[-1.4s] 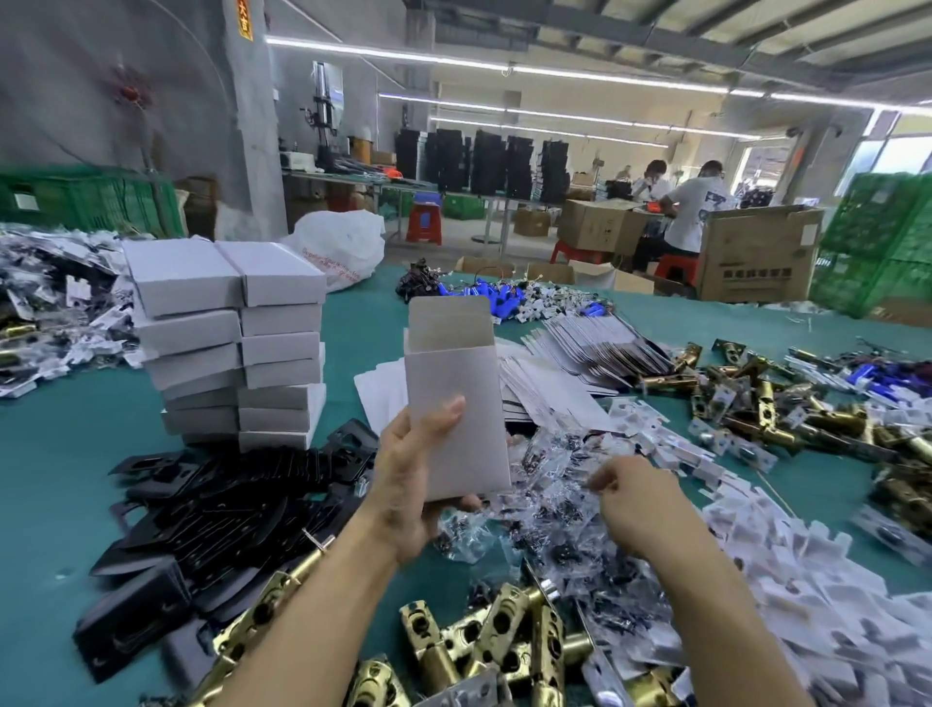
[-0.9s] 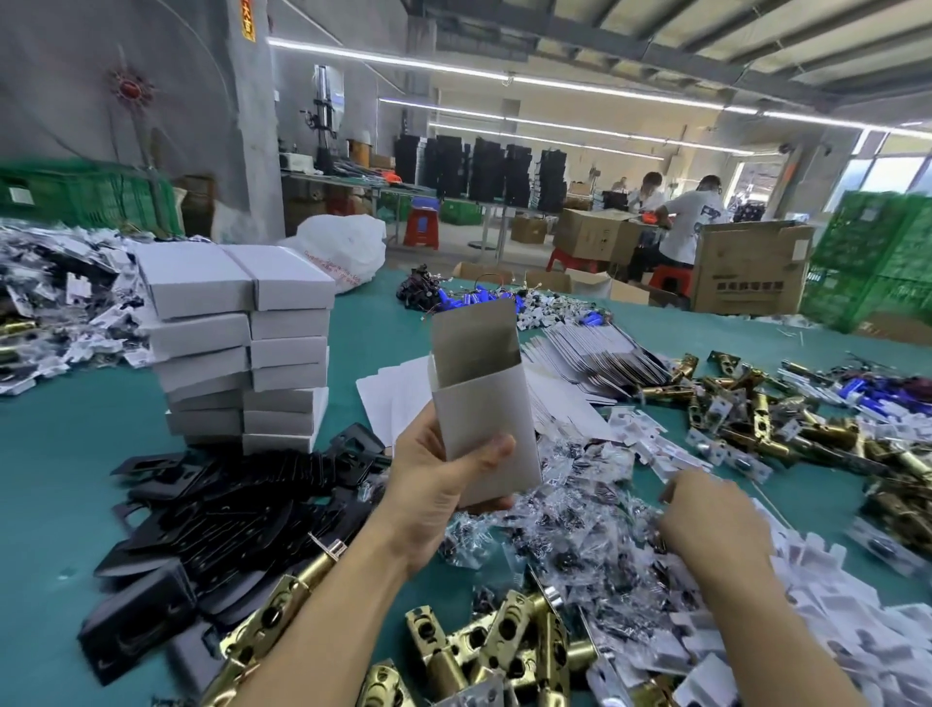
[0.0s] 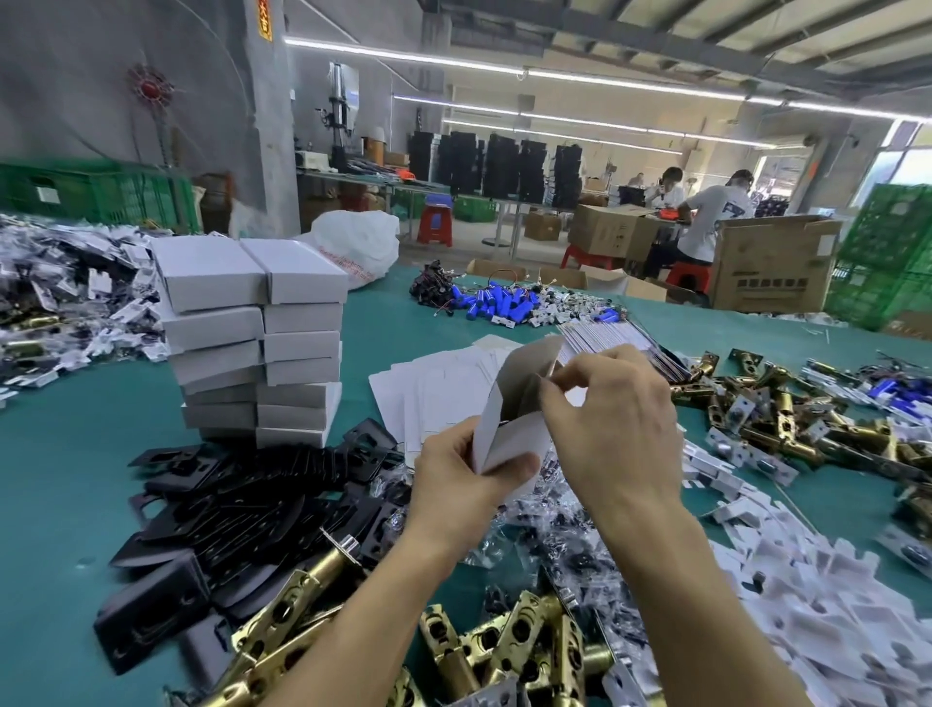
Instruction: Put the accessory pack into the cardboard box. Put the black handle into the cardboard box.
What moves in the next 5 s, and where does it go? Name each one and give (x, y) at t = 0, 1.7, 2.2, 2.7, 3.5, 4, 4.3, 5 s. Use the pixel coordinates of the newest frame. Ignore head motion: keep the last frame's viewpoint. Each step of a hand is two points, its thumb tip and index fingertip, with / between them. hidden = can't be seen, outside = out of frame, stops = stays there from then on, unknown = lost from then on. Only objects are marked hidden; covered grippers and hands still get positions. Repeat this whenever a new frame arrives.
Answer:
small white cardboard box: (515, 423) (474, 410) (473, 433) (531, 441) (537, 449) (495, 421) (486, 418) (530, 463)
black metal plate: hidden hidden (470, 357) (563, 369) hidden hidden hidden hidden
clear accessory pack of screws: hidden hidden hidden hidden hidden hidden (579, 517) (530, 406)
left hand: (535, 460)/(527, 433) (494, 440)/(464, 423) (498, 441)/(482, 429) (550, 510)/(538, 441) (556, 502)/(551, 454) (530, 459)/(516, 425) (523, 452)/(506, 416) (555, 504)/(546, 469)

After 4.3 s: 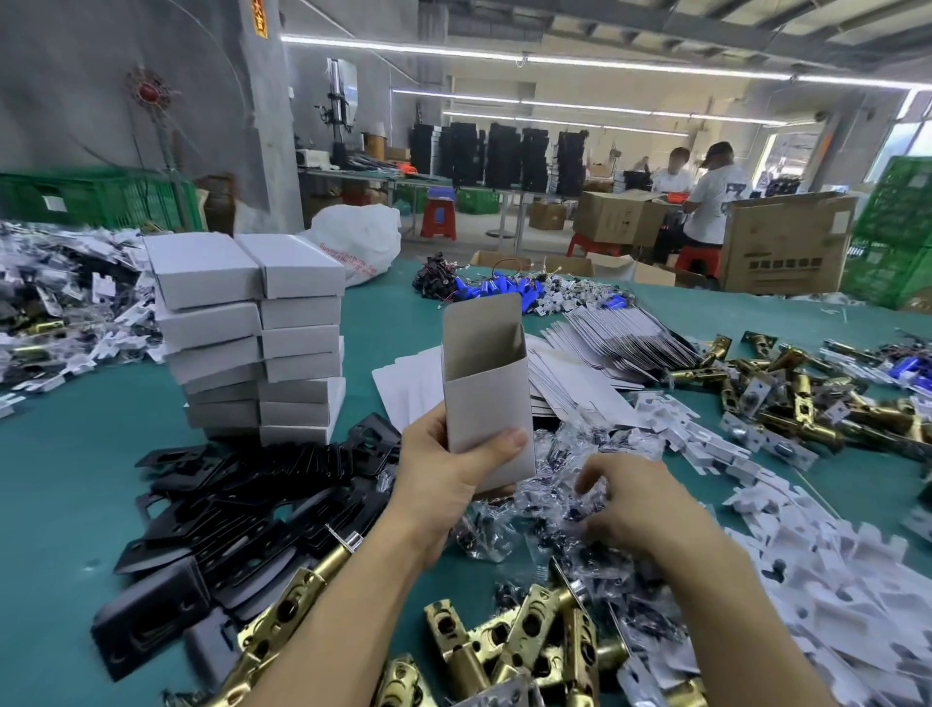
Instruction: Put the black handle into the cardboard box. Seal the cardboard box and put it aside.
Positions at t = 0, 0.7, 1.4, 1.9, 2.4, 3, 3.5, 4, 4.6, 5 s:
small white cardboard box: (488, 408) (536, 453) (531, 459) (543, 487) (521, 491) (531, 493) (531, 493) (521, 492) stops
clear accessory pack of screws: (588, 507) (533, 395) hidden hidden hidden hidden hidden hidden hidden hidden
left hand: (528, 442)/(509, 406) (563, 495)/(552, 459) (560, 482)/(552, 447) (559, 497)/(550, 455) (574, 502)/(486, 411) (549, 468)/(535, 446) (527, 443)/(537, 447) (502, 419)/(497, 404) (506, 436)/(496, 427) (506, 433)/(504, 425)
right hand: (572, 536)/(573, 492) (549, 396)/(535, 395) (542, 415)/(534, 379) (556, 473)/(554, 414) (542, 476)/(529, 437) (558, 473)/(549, 449) (559, 407)/(548, 385) (528, 434)/(537, 424) (535, 437)/(524, 428) (532, 447)/(532, 438)

